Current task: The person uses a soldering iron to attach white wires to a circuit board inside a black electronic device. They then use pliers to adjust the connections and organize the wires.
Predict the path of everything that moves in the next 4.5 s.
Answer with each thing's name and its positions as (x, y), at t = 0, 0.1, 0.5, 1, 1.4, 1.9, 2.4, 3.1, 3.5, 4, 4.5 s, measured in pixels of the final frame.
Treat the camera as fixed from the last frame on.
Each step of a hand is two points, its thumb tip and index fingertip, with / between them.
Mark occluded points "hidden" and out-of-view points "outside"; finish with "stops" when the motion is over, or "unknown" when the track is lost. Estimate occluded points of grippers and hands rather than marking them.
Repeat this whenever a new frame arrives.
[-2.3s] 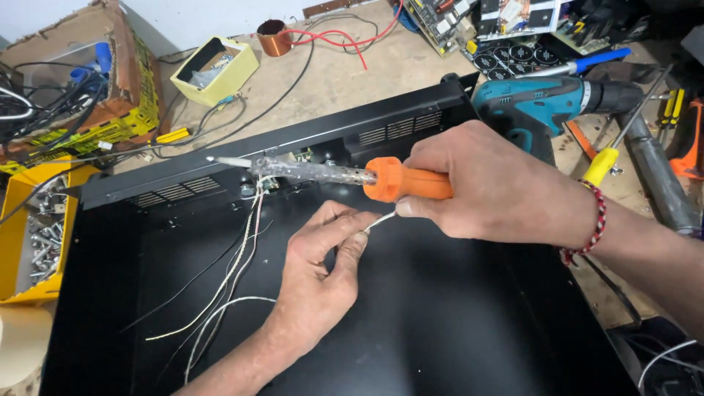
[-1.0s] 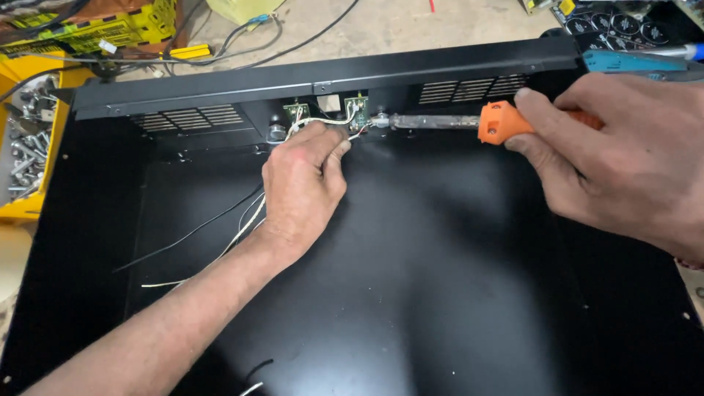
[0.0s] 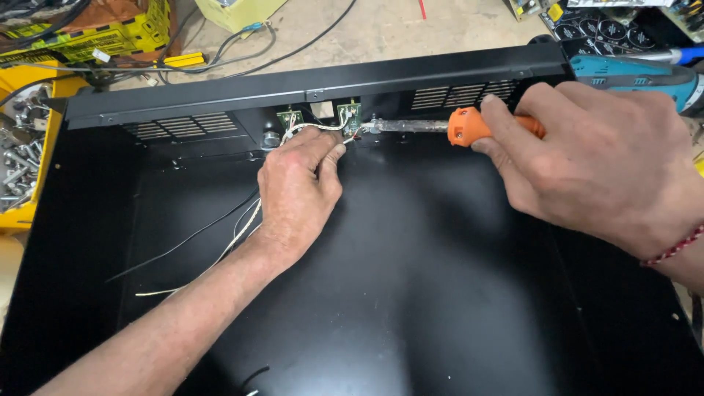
orange-handled soldering iron: (462, 126) (460, 127) (460, 129) (459, 129) (458, 130) (457, 128) (454, 129) (458, 128) (463, 129) (474, 114) (471, 127)
right hand: (481, 129)/(496, 106) (479, 129)/(494, 106) (479, 128)/(498, 112) (479, 125)/(499, 116) (482, 123)/(493, 109) (519, 111)/(486, 109) (527, 104)/(483, 108) (533, 103)/(490, 112) (502, 104)/(492, 115) (500, 114)/(502, 95) (494, 123)/(507, 114)

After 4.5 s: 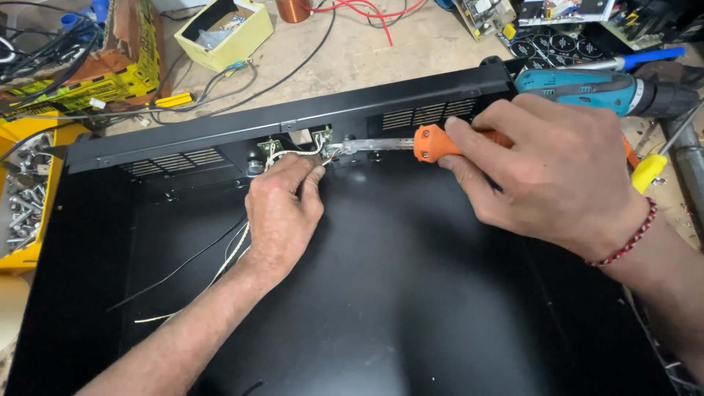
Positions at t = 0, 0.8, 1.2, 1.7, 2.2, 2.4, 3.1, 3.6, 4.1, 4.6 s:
orange-handled soldering iron: (428, 144) (416, 171) (415, 169) (413, 167) (410, 167) (408, 169) (433, 148) (440, 142) (438, 146) (435, 150)
white wire: (326, 163) (326, 162) (326, 162) (326, 162) (326, 162) (327, 161) (328, 162) (333, 162) (333, 161) (210, 298)
left hand: (315, 170)/(323, 173) (314, 171)/(323, 172) (313, 171)/(323, 174) (315, 170)/(323, 172) (314, 170)/(324, 171) (315, 170)/(324, 171) (316, 170)/(323, 168) (323, 170)/(329, 166) (317, 174)/(321, 182) (329, 171)/(334, 175)
right hand: (448, 139)/(457, 131) (446, 157)/(455, 167) (449, 157)/(455, 168) (443, 156)/(449, 160) (453, 153)/(441, 157) (452, 157)/(441, 160) (458, 146)/(474, 147) (461, 152)/(473, 135) (458, 157)/(472, 143) (456, 157)/(468, 148)

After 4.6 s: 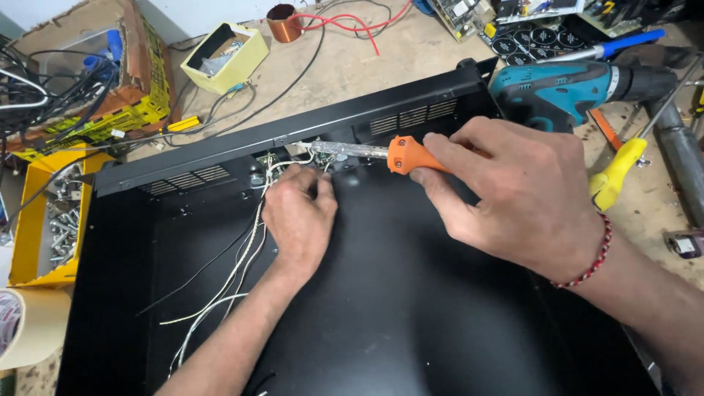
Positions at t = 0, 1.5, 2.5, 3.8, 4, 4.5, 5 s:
orange-handled soldering iron: (403, 155) (410, 177) (407, 171) (396, 171) stops
right hand: (423, 160)/(431, 151) (430, 176)/(445, 171) (426, 177)/(436, 162) (417, 164)/(426, 164) (416, 160)/(425, 161) (428, 150)/(421, 161) (436, 149)/(423, 159)

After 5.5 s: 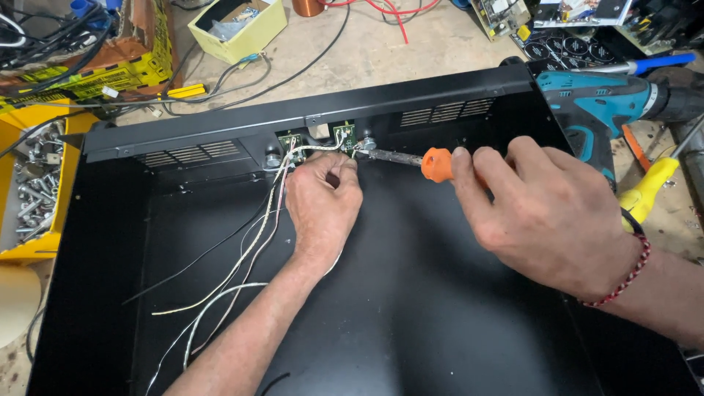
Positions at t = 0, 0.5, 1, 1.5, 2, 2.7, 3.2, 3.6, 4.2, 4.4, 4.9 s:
orange-handled soldering iron: (436, 165) (434, 165) (434, 166) (436, 165) (452, 164) (492, 116) (481, 121) (480, 122) (504, 105) outside outside
white wire: (228, 289) (228, 289) (227, 290) (228, 289) (226, 290) (332, 267) (332, 263) (331, 264) (322, 263) (320, 251) (316, 226)
left hand: (345, 170)/(354, 185) (344, 169)/(355, 183) (345, 170)/(355, 180) (345, 170)/(357, 175) (345, 169)/(358, 175) (348, 168)/(358, 174) (346, 167)/(357, 179) (344, 168)/(356, 178) (337, 173)/(345, 170) (323, 174)/(321, 170) (321, 165)/(321, 166)
right hand: (486, 149)/(470, 158) (482, 152)/(464, 158) (489, 150)/(461, 156) (485, 153)/(464, 156) (495, 148)/(487, 160) (509, 128)/(526, 114) (498, 133)/(513, 111) (498, 132)/(511, 114) (523, 120)/(535, 97) outside outside

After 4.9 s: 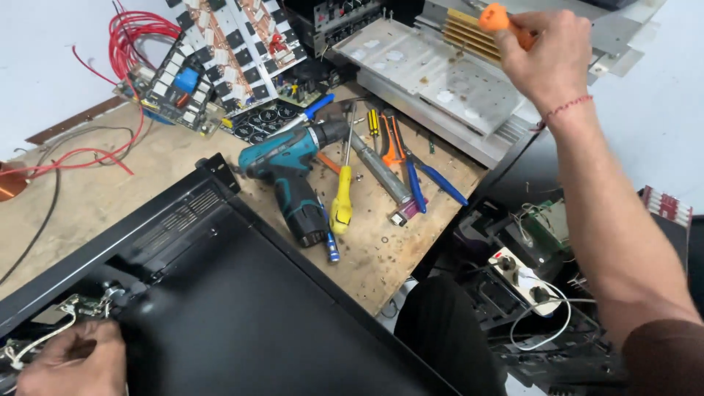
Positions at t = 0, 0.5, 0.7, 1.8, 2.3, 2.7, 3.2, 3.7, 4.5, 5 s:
orange-handled soldering iron: (494, 19) (492, 49) (496, 51) hidden hidden hidden hidden hidden hidden hidden
white wire: (125, 387) outside outside outside outside outside outside outside outside outside
blue-handled pliers: (421, 174) (421, 174) (421, 174) (421, 174) (285, 178) (134, 342) (146, 356) (130, 330) (109, 311) (111, 311)
left hand: (92, 329)/(97, 328) (104, 325)/(108, 321) (106, 328)/(116, 318) (104, 327)/(116, 327) (108, 319)/(121, 320) (107, 317)/(121, 322) (111, 321)/(122, 330) (105, 322)/(119, 326) (87, 341)/(114, 323) (91, 335)/(111, 334)
right hand: (504, 29)/(507, 42) (502, 60)/(521, 67) (504, 62)/(503, 68) (423, 182)/(430, 149) (280, 233)/(296, 222) (146, 354)/(167, 355) (141, 350)/(163, 360) (151, 337)/(180, 342) (150, 275)/(170, 287) (152, 278)/(167, 286)

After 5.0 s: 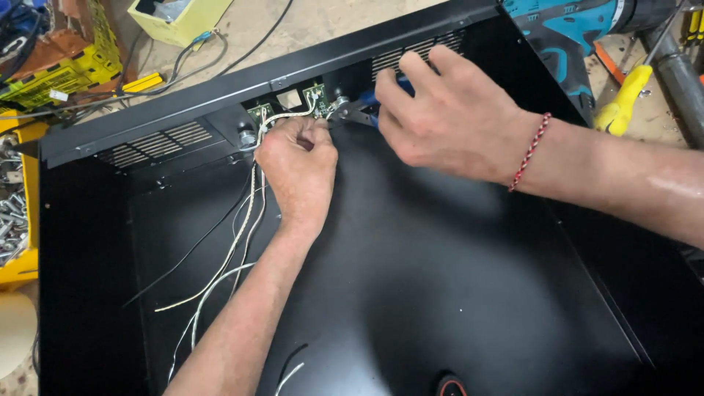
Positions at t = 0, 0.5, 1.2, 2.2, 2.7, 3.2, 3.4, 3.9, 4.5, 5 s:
white wire: (231, 272) (232, 271) (232, 270) (238, 265) (326, 216) (325, 219) (326, 217) (327, 216) (331, 212) (331, 213)
blue-handled pliers: (368, 108) (365, 108) (373, 106) (373, 84) (376, 87) (377, 98) (379, 102) (383, 102) (394, 105) (396, 105)
left hand: (311, 132)/(326, 140) (312, 132)/(327, 138) (312, 134)/(326, 144) (335, 114)/(324, 148) (323, 117)/(326, 138) (313, 117)/(321, 139) (322, 118)/(325, 140) (327, 115)/(329, 138) (319, 132)/(333, 134) (326, 115)/(329, 134)
right hand: (408, 94)/(413, 112) (400, 94)/(412, 118) (379, 127)/(411, 121) (374, 105)/(412, 97) (380, 112)/(413, 100) (380, 121)/(417, 112) (386, 125)/(418, 118) (392, 127)/(425, 119) (407, 125)/(430, 123) (409, 125)/(432, 123)

